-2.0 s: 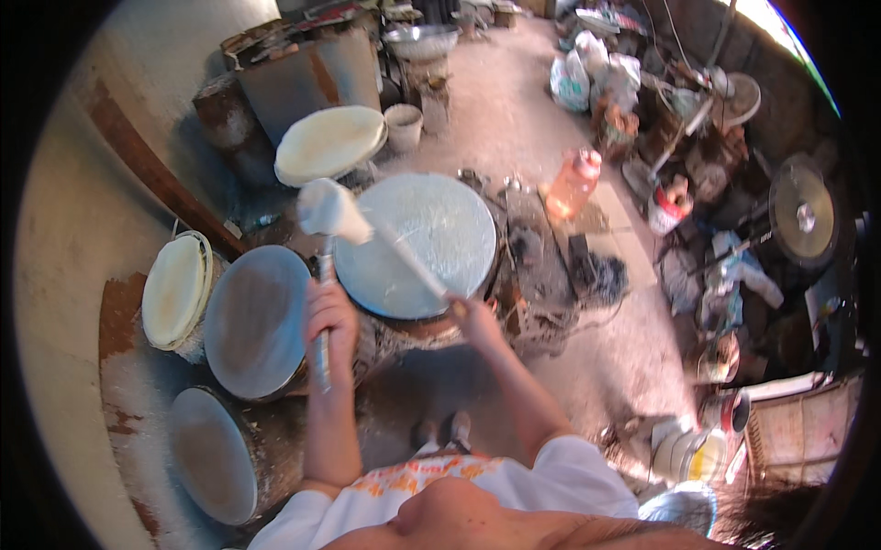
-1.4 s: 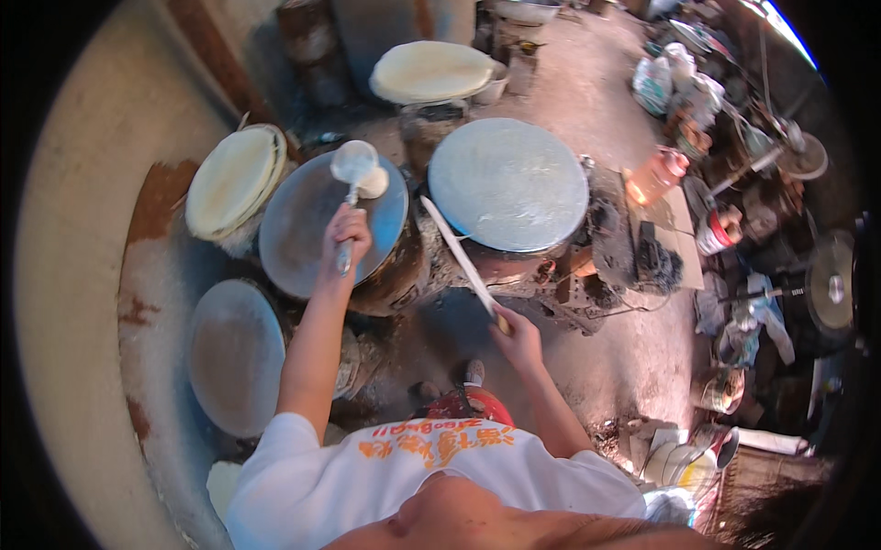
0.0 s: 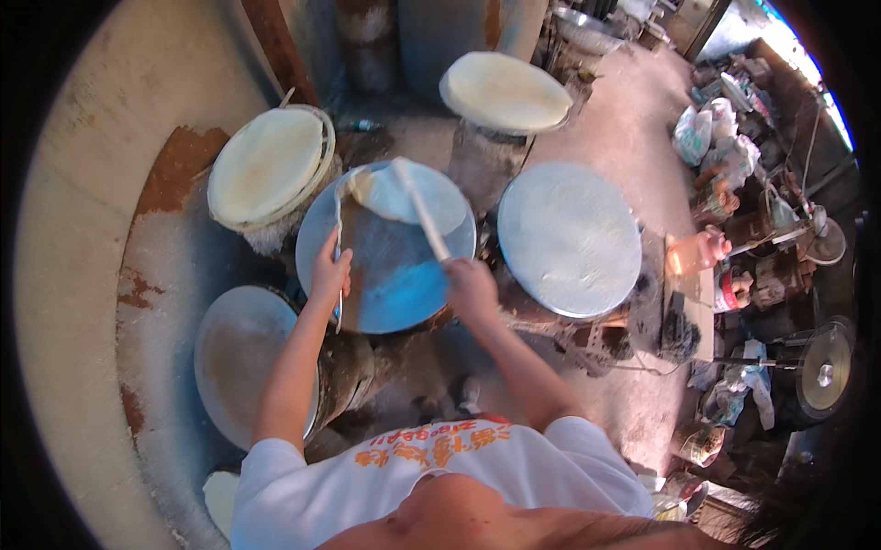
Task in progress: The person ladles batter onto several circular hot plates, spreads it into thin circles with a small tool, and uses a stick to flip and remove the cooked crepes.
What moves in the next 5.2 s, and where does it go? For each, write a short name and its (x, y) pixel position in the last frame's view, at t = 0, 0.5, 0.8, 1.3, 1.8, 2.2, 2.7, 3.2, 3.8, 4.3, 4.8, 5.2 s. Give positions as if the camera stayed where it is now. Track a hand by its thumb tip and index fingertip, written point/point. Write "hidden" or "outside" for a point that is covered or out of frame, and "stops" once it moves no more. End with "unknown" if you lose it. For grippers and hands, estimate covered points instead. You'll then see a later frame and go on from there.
metal ladle: (339, 234) (309, 270) (315, 274) (342, 305) (366, 328) (393, 337) (363, 360) (389, 369) (285, 429) (293, 431) (348, 352) (391, 293)
flat wooden spreader stick: (424, 217) (382, 218) (382, 210) (383, 200) (363, 252) (364, 266) (369, 242) (432, 281) (391, 318) (441, 318) (457, 328) (490, 235)
left hand: (351, 254)/(339, 230) (328, 288)/(312, 266) (342, 296)/(318, 279) (376, 324)/(344, 310) (404, 356)/(372, 343) (438, 375)/(405, 358) (416, 390)/(378, 377) (431, 403)/(394, 386) (330, 462)/(292, 426) (336, 464)/(296, 430) (383, 382)/(347, 345) (413, 332)/(385, 296)
right hand: (457, 284)/(449, 268) (439, 260)/(430, 248) (434, 234)/(421, 227) (434, 204)/(421, 201) (419, 229)/(406, 228) (421, 237)/(411, 242) (437, 226)/(425, 224) (499, 267)/(486, 266) (399, 352)/(402, 339) (458, 353)/(454, 337) (491, 337)/(481, 330) (500, 275)/(493, 264)

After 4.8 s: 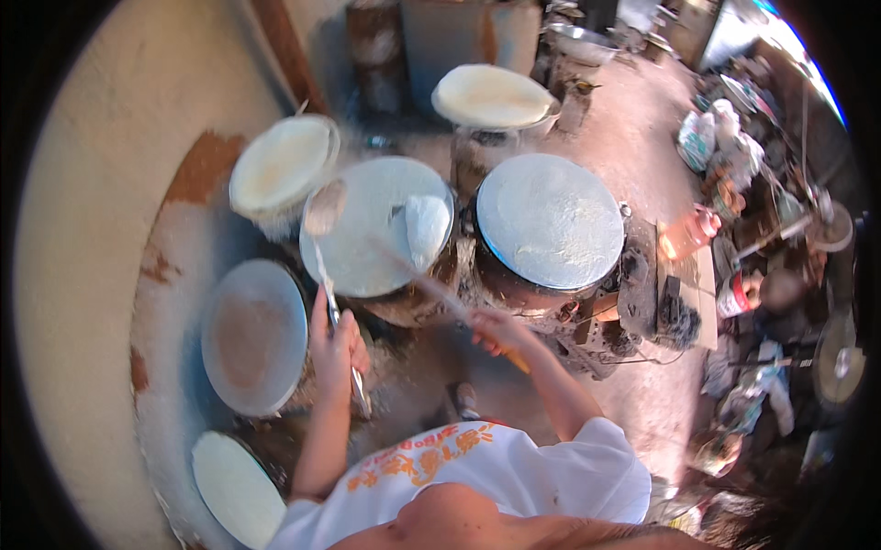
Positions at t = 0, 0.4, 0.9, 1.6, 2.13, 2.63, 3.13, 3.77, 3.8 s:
metal ladle: (326, 282) (369, 239) (364, 209) (326, 265) (253, 304) (241, 305) (228, 312) (214, 359) (213, 364)
flat wooden spreader stick: (440, 296) (475, 213) (430, 227) (425, 233) (356, 277) (289, 289) (260, 281) (240, 295) (244, 292)
left hand: (352, 309)/(328, 279) (383, 270)/(366, 244) (363, 211)/(359, 218) (311, 276)/(312, 298) (254, 312)/(254, 324) (250, 312)/(246, 299) (242, 326)/(229, 310) (234, 377)/(218, 364) (235, 377)/(218, 364)
right hand: (472, 304)/(464, 300) (484, 249)/(479, 241) (485, 250)/(477, 241) (464, 283)/(460, 270) (408, 321)/(403, 300) (328, 332)/(318, 311) (309, 317)/(299, 306) (284, 309)/(275, 306) (290, 302)/(281, 299)

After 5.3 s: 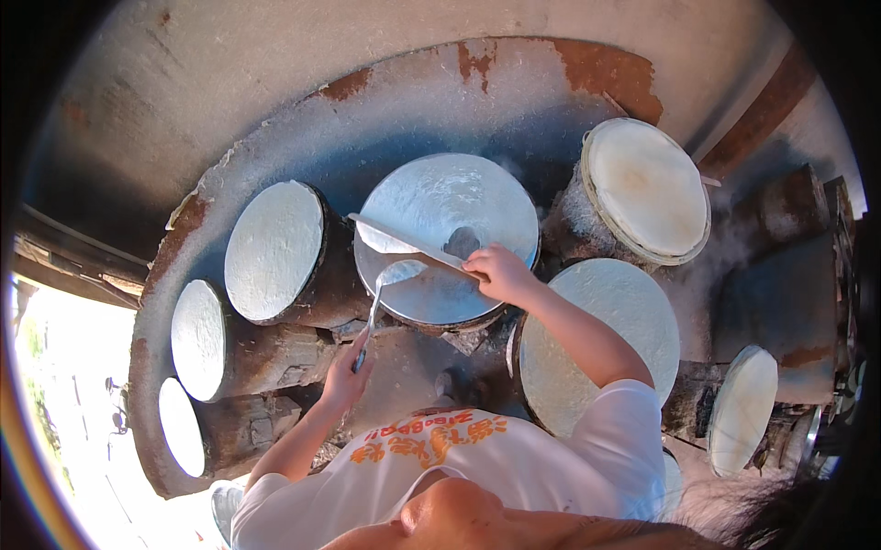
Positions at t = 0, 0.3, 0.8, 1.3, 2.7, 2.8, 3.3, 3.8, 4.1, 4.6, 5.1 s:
metal ladle: (374, 305) (384, 314) (379, 329) (361, 326) (221, 313) (239, 314) (325, 299) (388, 279) (395, 265) (349, 263) (379, 282)
flat wooden spreader stick: (416, 246) (411, 240) (444, 250) (434, 285) (415, 340) (445, 334) (430, 330) (533, 269) (528, 283) (460, 273) (462, 319)
left hand: (373, 358)/(366, 325) (377, 374)/(370, 343) (375, 388)/(371, 356) (371, 371)/(360, 337) (250, 349)/(241, 310) (264, 347)/(257, 307) (340, 338)/(339, 293) (387, 323)/(390, 279) (396, 284)/(410, 246) (353, 252)/(347, 257) (392, 267)/(380, 279)
right hand: (482, 270)/(468, 261) (481, 262)/(465, 253) (507, 277)/(490, 262) (512, 314)/(497, 303) (409, 374)/(415, 360) (439, 379)/(446, 364) (454, 387)/(450, 371) (511, 331)/(520, 312) (502, 344)/(509, 325) (487, 336)/(487, 319) (458, 377)/(461, 365)

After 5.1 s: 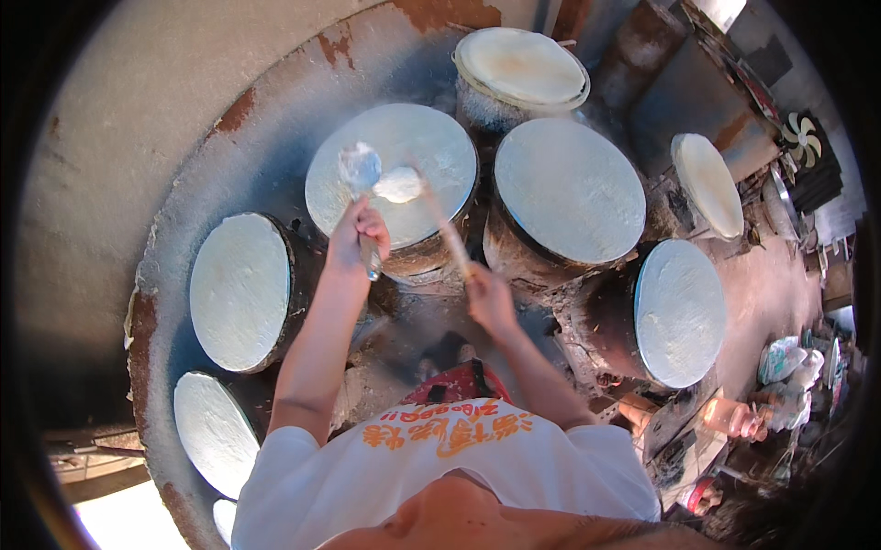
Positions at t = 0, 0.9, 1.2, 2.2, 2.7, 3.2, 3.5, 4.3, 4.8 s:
metal ladle: (365, 206) outside outside outside stops
flat wooden spreader stick: (445, 227) (353, 408) (320, 499) (277, 369) (273, 343) (306, 255) (326, 239) (243, 364) (164, 382)
left hand: (365, 201)/(361, 216) outside outside (341, 498)/(341, 493) (335, 439)/(338, 432) (328, 419)/(337, 417) (333, 401)/(336, 395) (279, 473)/(263, 474) (265, 482)/(253, 480)
right hand: (473, 279)/(469, 268) (445, 391)/(425, 381) (384, 481)/(364, 475) (346, 412)/(335, 389) (345, 404)/(337, 379) (380, 298)/(375, 276) (407, 264)/(396, 247) (285, 347)/(270, 339) (209, 363)/(207, 351)

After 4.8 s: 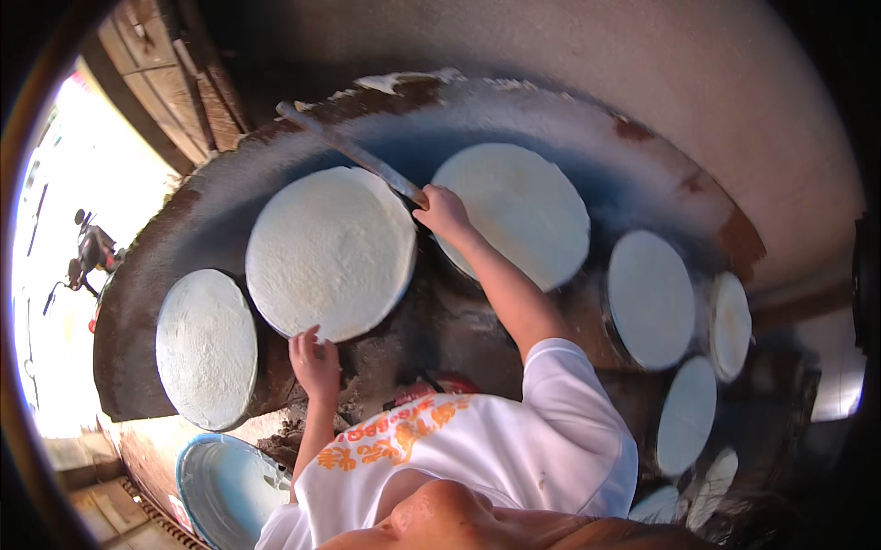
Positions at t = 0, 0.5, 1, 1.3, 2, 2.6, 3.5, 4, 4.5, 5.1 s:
flat wooden spreader stick: (358, 155) (287, 165) (215, 246) (339, 144) (804, 330) (765, 349) (619, 239) (531, 139) (508, 139) (646, 178)
thin round crepe: (330, 254) (329, 251) (313, 269) (310, 275) (761, 305) (731, 323) (733, 339) stops
thin round crepe: (512, 213) (512, 213) (512, 213) (512, 213) (512, 213) (512, 213) (512, 213) (523, 229) (527, 234) (583, 243)
left hand: (324, 344)/(318, 330) (268, 261)/(257, 244) (219, 257)/(215, 243) (217, 293)/(205, 287) (783, 287)/(780, 277) (714, 320)/(718, 320) (491, 294)/(494, 282) (464, 192)/(464, 183) (464, 162)/(460, 156) (514, 200)/(509, 195)
right hand: (419, 213)/(431, 204) (374, 192)/(378, 185) (378, 229)/(373, 219) (424, 235)/(442, 226) (777, 348)/(779, 349) (733, 366)/(733, 366) (650, 291)/(653, 278) (561, 196)/(565, 191) (579, 196)/(585, 188) (633, 249)/(640, 247)

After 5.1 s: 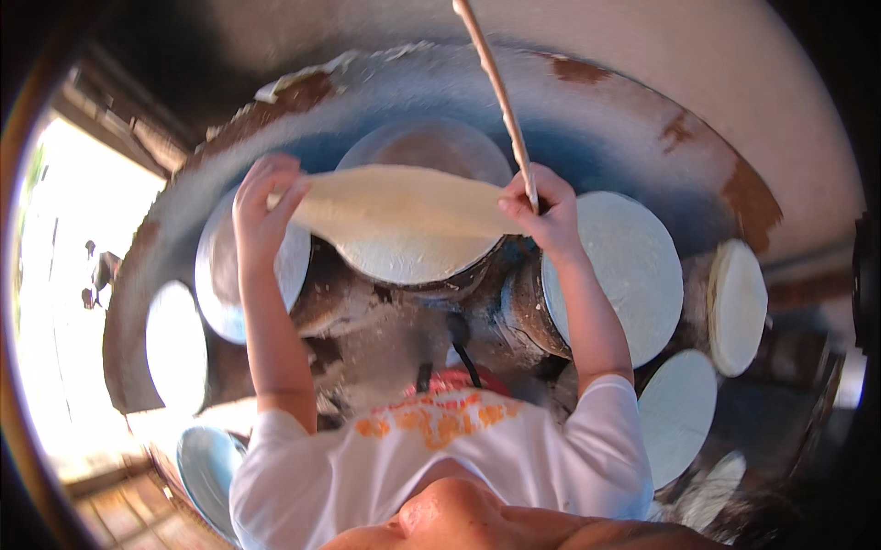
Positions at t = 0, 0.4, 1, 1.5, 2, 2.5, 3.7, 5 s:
flat wooden spreader stick: (504, 107) (690, 213) (776, 345) (722, 254) (270, 376) (226, 329) (145, 305) (782, 488)
thin round crepe: (406, 213) (553, 251) (747, 299) (730, 290) stops
thin round crepe: (176, 346) (176, 346) (176, 346) (176, 346) (176, 346) (185, 359) (194, 358) (747, 454)
left hand: (305, 188)/(295, 186) (531, 121)/(510, 108) (717, 289)/(721, 292) (598, 308)/(613, 300) (227, 408)/(213, 396) (198, 403)/(195, 402) (192, 427)/(183, 422) (779, 381)/(784, 365)
right hand: (500, 207)/(514, 202) (645, 272)/(649, 270) (740, 345)/(741, 340) (699, 335)/(703, 327) (328, 388)/(317, 370) (280, 353)/(274, 334) (176, 329)/(180, 313) (756, 479)/(756, 484)

